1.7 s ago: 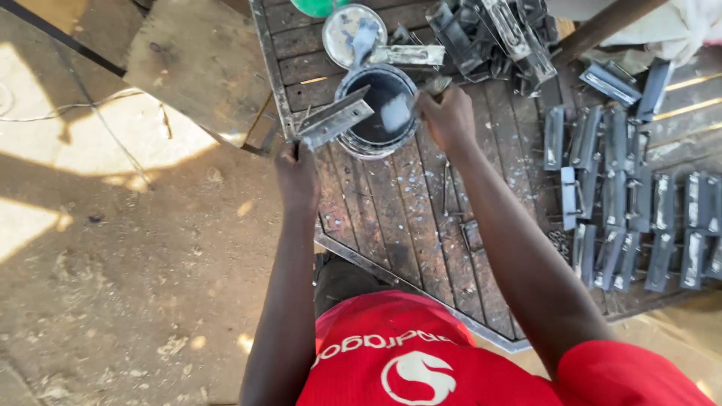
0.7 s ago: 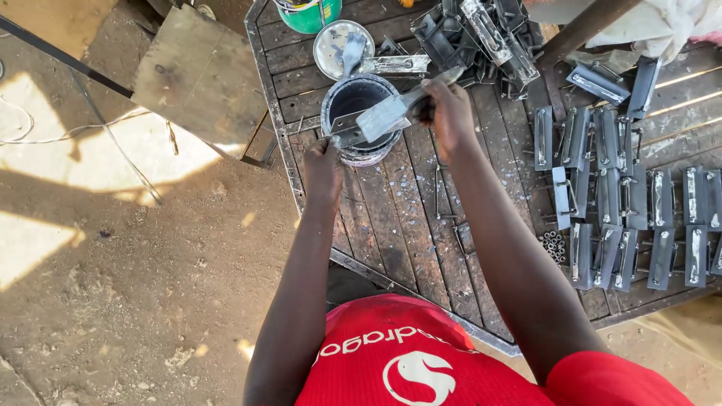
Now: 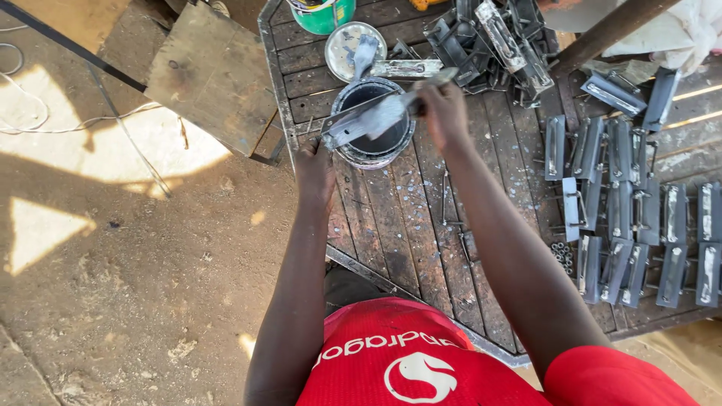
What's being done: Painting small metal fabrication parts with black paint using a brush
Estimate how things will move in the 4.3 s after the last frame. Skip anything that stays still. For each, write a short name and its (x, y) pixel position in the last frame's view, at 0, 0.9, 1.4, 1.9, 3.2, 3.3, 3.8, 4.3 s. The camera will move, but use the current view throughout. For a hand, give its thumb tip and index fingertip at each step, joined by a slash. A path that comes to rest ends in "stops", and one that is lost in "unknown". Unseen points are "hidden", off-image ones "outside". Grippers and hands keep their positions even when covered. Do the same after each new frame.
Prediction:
grey metal angle bracket with holes: (354, 122) (353, 125) (361, 132) (364, 120) (378, 121) (376, 131) (372, 122) (371, 129)
paintbrush with grey-coated bristles: (408, 101) (418, 101) (397, 114) (460, 100) (391, 128) (402, 119) (404, 127) (474, 94)
left hand: (328, 145)/(334, 149) (323, 147)/(330, 149) (343, 147)/(349, 145) (322, 148)/(331, 149) (346, 145)/(357, 149) (345, 144)/(354, 149) (343, 147)/(350, 151) (330, 157)/(340, 161)
right hand: (419, 88)/(416, 95) (434, 91)/(429, 97) (405, 96)/(404, 103) (466, 102)/(460, 97) (400, 138)/(398, 127) (406, 130)/(404, 120) (405, 143)/(401, 130) (484, 98)/(479, 97)

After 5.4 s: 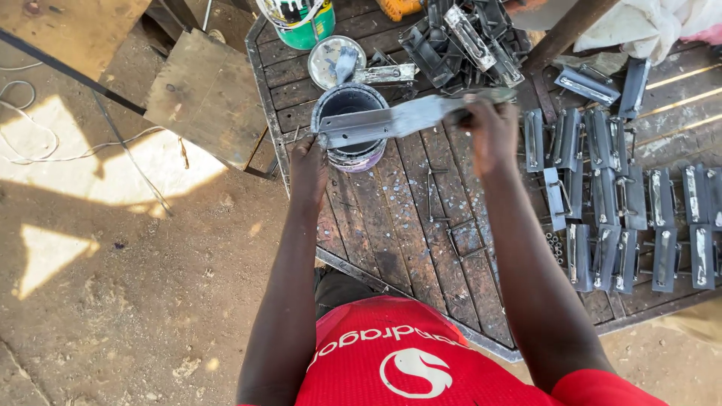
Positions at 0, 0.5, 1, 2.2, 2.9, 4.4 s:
grey metal angle bracket with holes: (357, 127) (361, 126) (359, 133) (349, 150) (370, 140) (364, 126)
paintbrush with grey-coated bristles: (449, 107) (447, 111) (381, 125) (455, 122) (448, 133) (480, 110)
left hand: (323, 137)/(332, 137) (319, 140)/(325, 145) (333, 147)/(342, 144) (310, 144)/(317, 154) (328, 151)/(336, 150) (320, 151)/(323, 151)
right hand: (468, 98)/(468, 105) (458, 107)/(457, 111) (384, 130)/(386, 119) (461, 110)/(458, 115) (460, 126)/(458, 130) (483, 121)/(477, 108)

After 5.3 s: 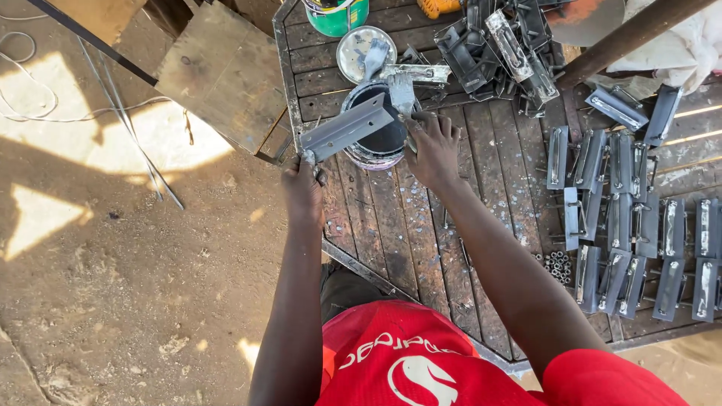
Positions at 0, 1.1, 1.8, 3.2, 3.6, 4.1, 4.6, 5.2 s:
grey metal angle bracket with holes: (345, 129) (366, 142) (404, 188) (371, 153) (365, 143) (372, 142) (375, 137) (343, 127)
paintbrush with grey-coated bristles: (405, 108) (414, 108) (414, 108) (443, 76) (476, 49) (457, 103) (477, 108) (413, 81)
left hand: (309, 157)/(313, 158) (349, 162)/(355, 167) (384, 170)/(384, 165) (322, 154)/(332, 159) (320, 151)/(328, 153) (327, 151)/(333, 156) (329, 151)/(336, 152) (327, 164)/(324, 163)
right hand: (409, 147)/(406, 122) (356, 168)/(369, 167) (397, 177)/(402, 171) (477, 82)/(490, 80) (500, 49)/(507, 34) (473, 81)/(474, 82) (505, 94)/(504, 96) (438, 114)/(424, 94)

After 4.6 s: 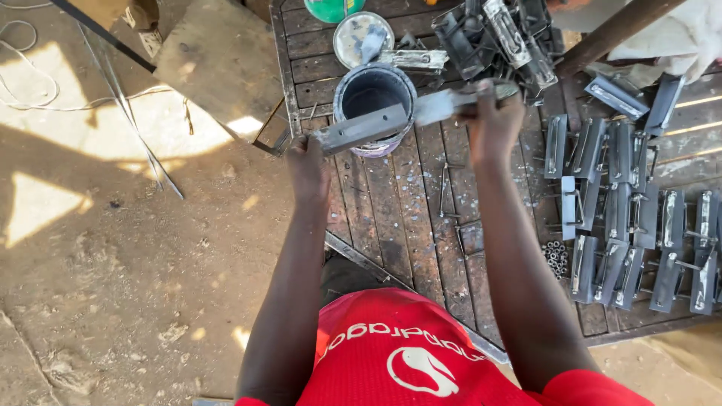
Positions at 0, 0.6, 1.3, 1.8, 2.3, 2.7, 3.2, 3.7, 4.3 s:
grey metal angle bracket with holes: (363, 129) (331, 118) (328, 110) (346, 115) (345, 113) (401, 149) (397, 180) (411, 180) (414, 183)
paintbrush with grey-coated bristles: (463, 99) (399, 71) (414, 82) (402, 86) stops
left hand: (317, 142)/(324, 143) (315, 155)/(312, 154) (315, 147)/(312, 143) (319, 149)/(319, 143) (321, 151)/(320, 146) (369, 175)/(370, 170) (371, 204)/(373, 199) (385, 207)/(388, 201) (383, 214)/(385, 210)
right hand: (490, 85)/(489, 87) (424, 105)/(410, 85) (437, 106)/(436, 102) (403, 110)/(418, 103) (442, 121)/(450, 124) (437, 207)/(438, 207) (464, 227)/(474, 237) (483, 219)/(480, 219) (465, 195)/(461, 192)

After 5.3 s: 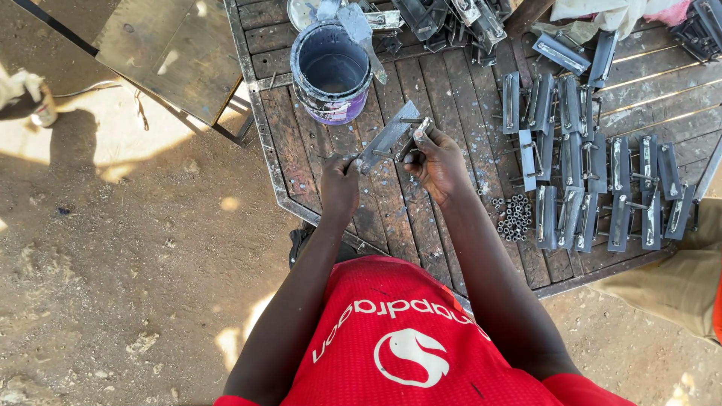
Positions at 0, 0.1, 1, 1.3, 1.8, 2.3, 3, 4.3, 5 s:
grey metal angle bracket with holes: (387, 136) (388, 137) (364, 158) (363, 155) (370, 150) (381, 136) (381, 151) (384, 145) (325, 165)
square metal U-bolt: (413, 139) (411, 139) (359, 149) (359, 145) (370, 139) (378, 125) hidden (378, 127) (327, 149)
left hand: (353, 162)/(357, 163) (353, 164)/(357, 164) (345, 187)/(346, 183) (345, 184)/(345, 180) (354, 173)/(355, 177) (367, 158)/(365, 163) (377, 130)/(377, 136) (378, 155)/(365, 164) (345, 169)/(304, 174)
right hand: (417, 133)/(413, 134) (414, 134)/(410, 134) (424, 156)/(427, 160) (415, 156)/(422, 154) (416, 136)/(414, 135) (381, 176)/(390, 138) (383, 156)/(379, 153) (386, 165)/(373, 167) (394, 178)/(392, 179)

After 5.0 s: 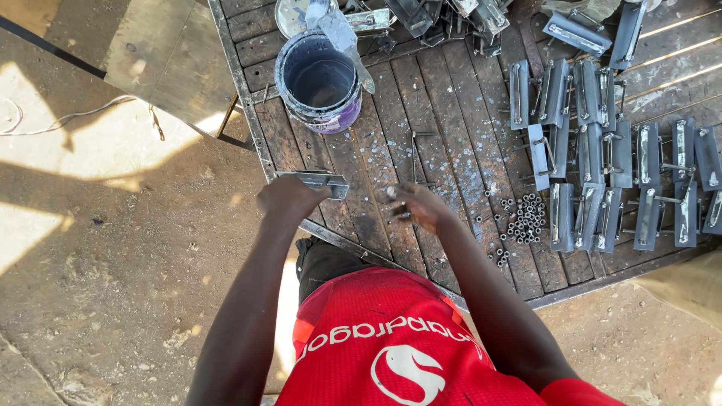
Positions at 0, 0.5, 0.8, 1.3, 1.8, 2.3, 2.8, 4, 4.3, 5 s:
grey metal angle bracket with holes: (312, 185) (294, 140) (267, 128) (240, 85) (220, 29) (226, 22) (224, 23) (221, 11) (234, 17) (239, 20)
paintbrush with grey-coated bristles: (347, 48) (348, 49) (347, 45) (333, 6) (305, 51) (292, 35) (296, 69) (271, 43) (342, 72) (352, 50)
square metal U-bolt: (307, 175) (301, 138) (276, 125) (249, 84) (228, 28) (234, 20) (233, 22) (230, 10) (244, 16) (248, 18)
left hand: (332, 189)/(294, 194) (299, 180)/(260, 133) (276, 171)/(233, 121) (251, 127)/(205, 75) (223, 74)/(186, 19) (228, 61)/(196, 9) (225, 62)/(195, 8) (226, 54)/outside (237, 60)/(206, 1) (241, 69)/(202, 3)
right hand: (388, 190)/(389, 188) (372, 87)/(386, 85) (367, 77)/(379, 72) (365, 10)/(376, 4) (315, 73)/(321, 70) (307, 54)/(312, 58) (305, 79)/(310, 81) (305, 69)/(307, 69) (366, 85)/(374, 89) (390, 64)/(389, 75)

